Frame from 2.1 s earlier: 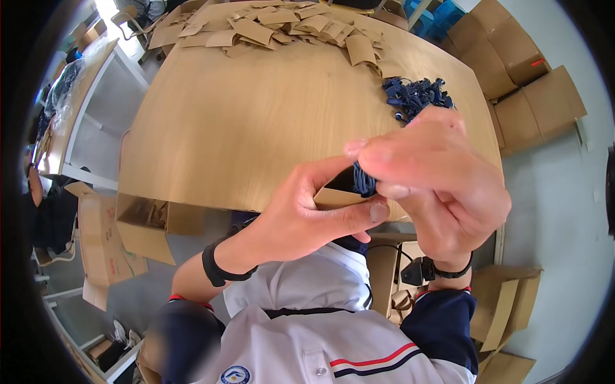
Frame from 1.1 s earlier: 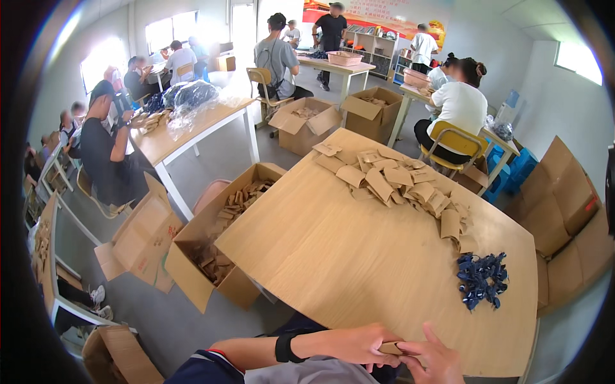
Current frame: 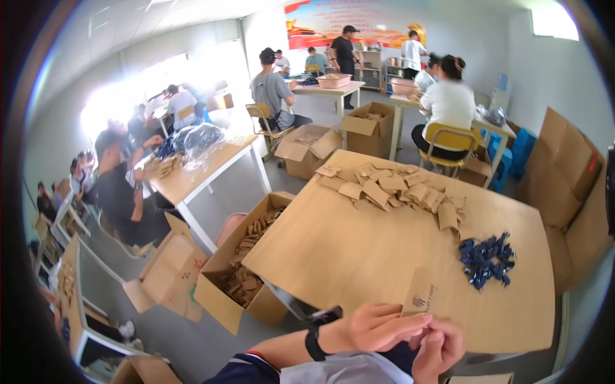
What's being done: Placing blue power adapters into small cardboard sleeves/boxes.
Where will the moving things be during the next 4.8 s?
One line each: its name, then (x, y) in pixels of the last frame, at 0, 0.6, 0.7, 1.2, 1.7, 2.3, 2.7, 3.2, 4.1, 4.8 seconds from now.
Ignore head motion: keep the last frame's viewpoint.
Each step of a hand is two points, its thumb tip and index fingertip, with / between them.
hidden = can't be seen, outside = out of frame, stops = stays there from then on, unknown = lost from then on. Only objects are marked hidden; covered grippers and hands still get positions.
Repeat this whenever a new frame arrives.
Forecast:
brown cardboard sleeve: (419, 298) (425, 334) (427, 337) (426, 320) (442, 320) (458, 310) (423, 334) (425, 309) (414, 383) (468, 365)
left hand: (416, 323)/(430, 313) (411, 333)/(426, 324) (409, 337)/(421, 331) (423, 315)/(415, 315) (434, 332)/(439, 292) (436, 333)/(443, 326) (413, 339)/(446, 315) (427, 303)/(433, 304) (419, 364)/(433, 364) (457, 367)/(491, 336)
right hand: (420, 344)/(434, 316) (401, 338)/(396, 327) (403, 341)/(400, 332) (407, 320)/(420, 304) (420, 332)/(426, 310) (448, 326)/(452, 303) (438, 328)/(445, 323) (430, 314)/(437, 302) outside/(396, 380) (478, 376)/(454, 340)

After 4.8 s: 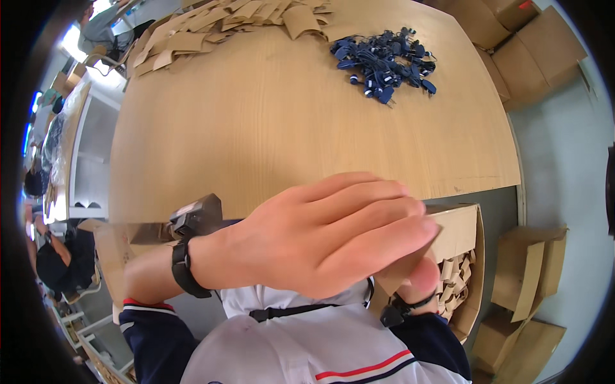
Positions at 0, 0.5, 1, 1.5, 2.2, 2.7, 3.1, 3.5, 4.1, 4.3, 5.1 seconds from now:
brown cardboard sleeve: hidden hidden hidden hidden (232, 90) (232, 90) (232, 90) (207, 117) (175, 159) (241, 217) (274, 255)
coiled blue cable with plug: hidden hidden (430, 104) (426, 89) (408, 40) (560, 202) (464, 248) (485, 255) (547, 171) (563, 124) outside
bunch of flat cardboard sleeves: (252, 13) (265, 22) (278, 31) (259, 41) (226, 59) stops
left hand: (391, 258)/(438, 211) (344, 5)/outside (304, 58)/(313, 37) (348, 72)/(353, 28) (381, 37)/(375, 67) (183, 91)/(204, 65) (213, 113)/(219, 82) (206, 98)/(211, 71) (195, 162)/(200, 138) (261, 225)/(269, 194) (313, 284)/(313, 254)
right hand: (435, 281)/(368, 203) (461, 264)/(485, 252) (430, 106)/(427, 90) unknown

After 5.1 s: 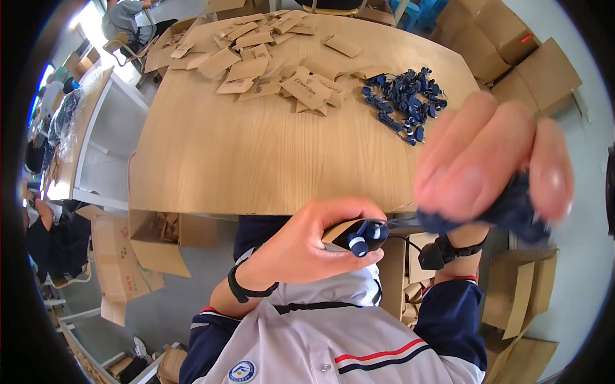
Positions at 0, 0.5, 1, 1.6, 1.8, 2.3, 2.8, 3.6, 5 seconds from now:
brown cardboard sleeve: (344, 236) (351, 239) (331, 204) (335, 205) (331, 179) (367, 135) (344, 158) (359, 192) (368, 190)
coiled blue cable with plug: (495, 213) (422, 232) (336, 191) hidden hidden hidden hidden hidden hidden
left hand: (376, 258)/(376, 235) (386, 260)/(384, 236) (370, 212)/(371, 190) (356, 218)/(358, 208) (342, 188)/(358, 183) (353, 163)/(347, 126) (341, 217)/(351, 202) (352, 203)/(341, 207) (347, 227)/(374, 176)
right hand: (511, 221)/(526, 165) (447, 223)/(437, 217) (369, 196)/(346, 173) (351, 201)/(341, 190) (366, 200)/(358, 179) (370, 183)/(373, 168) (389, 204)/(385, 153) (333, 200)/(336, 191) (372, 201)/(380, 189)

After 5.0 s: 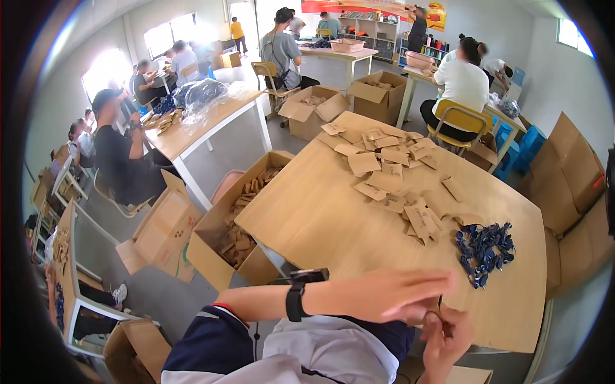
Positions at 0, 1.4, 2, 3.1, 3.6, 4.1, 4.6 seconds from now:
brown cardboard sleeve: (434, 307) (429, 319) (426, 306) (421, 309) (421, 307) (418, 311) (416, 312)
left hand: (411, 326)/(445, 298) (426, 307)/(434, 310) (422, 295)/(428, 301) (418, 300)/(425, 301) (416, 290)/(426, 301) (415, 294)/(422, 305) (412, 301)/(421, 306)
right hand: (432, 316)/(442, 310) (411, 311)/(424, 296) (414, 303)/(420, 291) (416, 303)/(421, 291) (410, 304)/(420, 294) (405, 310)/(418, 295) (405, 308)/(416, 295)

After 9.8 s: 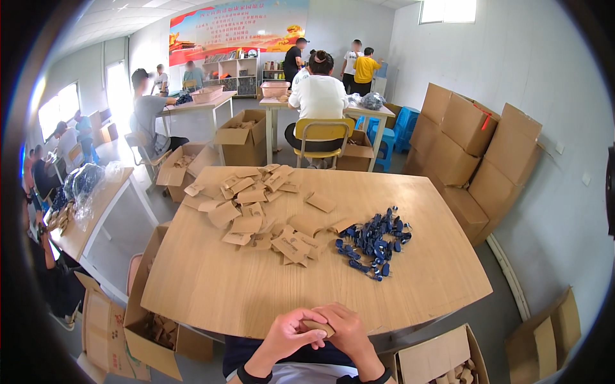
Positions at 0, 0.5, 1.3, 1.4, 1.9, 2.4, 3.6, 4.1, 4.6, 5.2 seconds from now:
brown cardboard sleeve: (318, 328) (324, 325) (325, 340) (336, 351) outside (344, 327) hidden hidden hidden hidden
coiled blue cable with plug: hidden hidden hidden hidden hidden hidden (328, 247) (337, 236) (336, 255) (330, 279)
left hand: (322, 332)/(323, 322) (331, 333)/(329, 320) (313, 330)/(325, 333) (319, 337)/(329, 338) (344, 380)/(351, 379) (341, 346)/(346, 330) (302, 326)/(307, 305) (301, 341)/(308, 319) (352, 256)/(354, 238) (320, 267)/(329, 253)
right hand: (315, 327)/(316, 313) (320, 321)/(320, 311) (320, 346)/(316, 334) (332, 370)/(322, 358) outside (355, 311)/(324, 321) (458, 335)/(455, 330) (346, 232)/(347, 222) (391, 217)/(388, 206) (344, 278)/(345, 260)

